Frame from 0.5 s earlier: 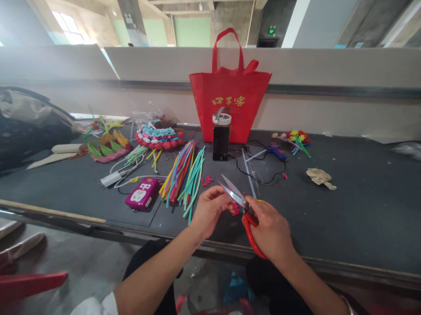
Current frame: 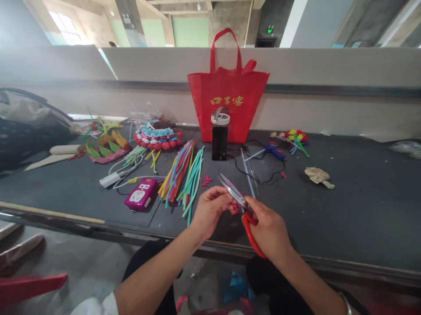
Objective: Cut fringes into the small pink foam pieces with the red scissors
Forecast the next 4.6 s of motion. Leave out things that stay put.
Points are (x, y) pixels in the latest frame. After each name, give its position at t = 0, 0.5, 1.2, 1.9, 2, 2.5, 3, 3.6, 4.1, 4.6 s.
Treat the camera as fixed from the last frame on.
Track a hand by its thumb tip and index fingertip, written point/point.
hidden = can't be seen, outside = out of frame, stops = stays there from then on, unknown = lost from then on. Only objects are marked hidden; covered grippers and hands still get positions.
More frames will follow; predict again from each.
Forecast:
red and yellow handled scissors: (244, 207) (258, 201) (262, 197) (262, 199) (259, 200) (243, 207) stops
small pink foam piece: (232, 197) (234, 193) (243, 202) (242, 203) (242, 202) (225, 195) stops
left hand: (234, 196)/(230, 196) (235, 196)/(233, 194) (243, 205)/(244, 203) (242, 204)/(241, 202) (242, 203)/(240, 202) (229, 194)/(227, 192) (229, 194)/(227, 194) stops
right hand: (250, 214)/(242, 198) (243, 206)/(245, 193) (246, 205)/(249, 191) (245, 205)/(250, 191) (244, 207)/(248, 192) (245, 216)/(239, 197) (246, 214)/(240, 197) stops

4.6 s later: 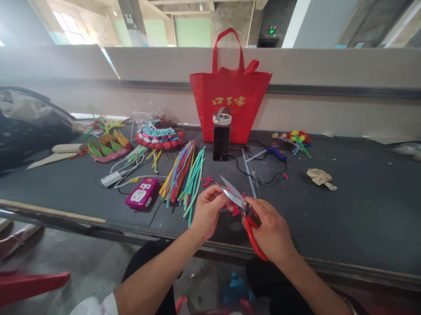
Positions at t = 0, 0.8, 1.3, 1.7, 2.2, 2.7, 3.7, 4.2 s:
red and yellow handled scissors: (245, 208) (253, 208) (262, 198) (265, 197) (265, 197) (247, 206) stops
small pink foam piece: (226, 193) (230, 192) (243, 203) (245, 204) (244, 202) (229, 193) stops
left hand: (232, 195)/(229, 198) (232, 195)/(230, 194) (244, 207)/(244, 206) (246, 207)/(246, 204) (244, 204)/(243, 202) (232, 193)/(231, 191) (234, 196)/(231, 193) (233, 195)/(229, 194)
right hand: (249, 217)/(242, 201) (244, 210)/(243, 201) (249, 207)/(248, 194) (249, 207)/(252, 192) (250, 206)/(252, 192) (253, 213)/(245, 197) stops

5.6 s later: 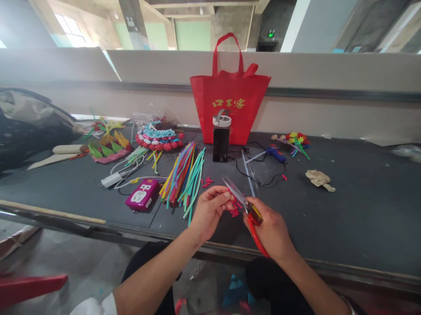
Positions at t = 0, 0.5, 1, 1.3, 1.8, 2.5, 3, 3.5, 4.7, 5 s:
red and yellow handled scissors: (247, 210) (246, 209) (247, 208) (246, 209) (252, 210) (260, 204) (264, 200) (264, 200) (245, 209) (245, 210)
small pink foam piece: (231, 195) (230, 195) (230, 194) (229, 195) (230, 193) (210, 181) hidden hidden (207, 181) (207, 181)
small pink foam piece: hidden hidden hidden hidden hidden hidden hidden (223, 192) (231, 194) (232, 196)
left hand: (231, 195)/(229, 193) (231, 195)/(227, 194) (230, 195)/(227, 193) (230, 195)/(227, 194) (230, 194)/(228, 192) (207, 180)/(212, 179) (215, 186)/(222, 186) (221, 191)/(226, 192) (233, 197)/(234, 194) (233, 198)/(233, 195)
right hand: (248, 214)/(243, 201) (250, 215)/(243, 201) (249, 214)/(244, 200) (251, 215)/(244, 200) (248, 211)/(247, 200) (251, 208)/(250, 199) (253, 206)/(254, 196) (252, 205)/(253, 197) (248, 216)/(242, 199) (248, 215)/(243, 200)

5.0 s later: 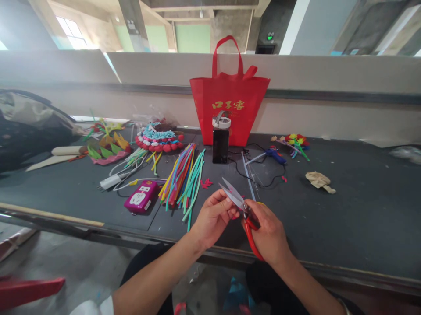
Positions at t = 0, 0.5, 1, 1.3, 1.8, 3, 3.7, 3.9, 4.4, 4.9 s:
red and yellow handled scissors: (245, 212) (246, 212) (245, 212) (245, 212) (248, 215) (264, 202) (254, 211) (248, 213) stops
small pink foam piece: (232, 198) (233, 198) (231, 195) (231, 197) (233, 197) (244, 205) (240, 204) (234, 199) stops
left hand: (233, 200)/(233, 197) (232, 199)/(232, 197) (233, 199)/(234, 196) (233, 199)/(232, 198) (233, 198)/(232, 198) (246, 209)/(245, 209) (240, 204)/(239, 204) (235, 199)/(233, 201) stops
right hand: (248, 217)/(243, 202) (248, 217)/(243, 202) (248, 219)/(243, 202) (248, 218)/(242, 203) (245, 217)/(242, 205) (249, 209)/(254, 195) (248, 213)/(249, 198) (250, 218)/(244, 202) (253, 221)/(244, 205) (253, 221)/(244, 205)

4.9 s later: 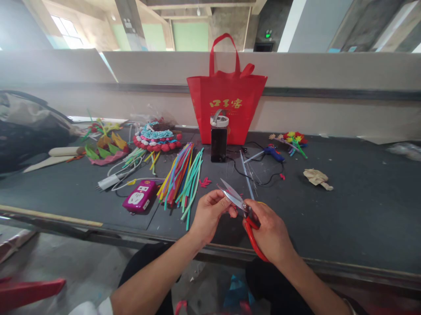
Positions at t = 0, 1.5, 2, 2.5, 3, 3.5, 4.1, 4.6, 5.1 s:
red and yellow handled scissors: (245, 212) (246, 211) (249, 212) (261, 198) (262, 199) (248, 210) stops
small pink foam piece: (230, 197) (229, 196) (231, 196) (240, 203) (241, 204) (232, 195) stops
left hand: (234, 198)/(231, 201) (233, 197)/(231, 200) (231, 197)/(231, 198) (240, 206)/(241, 205) (243, 207)/(240, 204) (231, 196)/(230, 197) stops
right hand: (251, 219)/(242, 204) (248, 219)/(242, 203) (247, 215)/(244, 205) (245, 207)/(247, 192) (244, 207)/(250, 192) (244, 213)/(242, 197) (250, 218)/(241, 201) stops

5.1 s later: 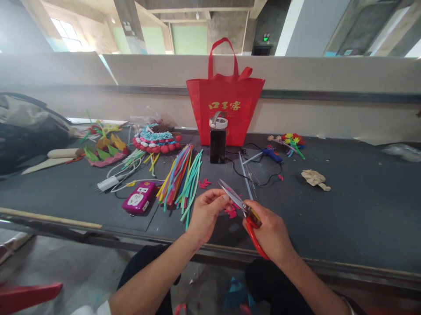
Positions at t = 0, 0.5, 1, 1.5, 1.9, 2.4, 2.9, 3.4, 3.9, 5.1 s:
red and yellow handled scissors: (245, 211) (245, 212) (252, 209) (259, 200) (260, 203) (256, 209) (243, 212) (244, 212) (245, 213) (260, 200)
small pink foam piece: (228, 196) (225, 196) (228, 194) (239, 204) (240, 204) (239, 204) (225, 198) (225, 198) (227, 199) (239, 206)
left hand: (229, 196)/(228, 197) (229, 198)/(226, 199) (228, 197)/(228, 196) (239, 207)/(238, 206) (242, 207)/(240, 205) (240, 206)/(238, 206) (231, 200)/(229, 200) (232, 200)/(230, 201) (229, 198)/(227, 200) (240, 209)/(239, 208)
right hand: (249, 218)/(242, 204) (249, 220)/(240, 204) (243, 212)/(242, 203) (244, 208)/(247, 193) (244, 207)/(252, 192) (245, 212)/(249, 195) (248, 220)/(241, 203) (249, 220)/(241, 204) (247, 218)/(241, 204) (245, 209)/(245, 195)

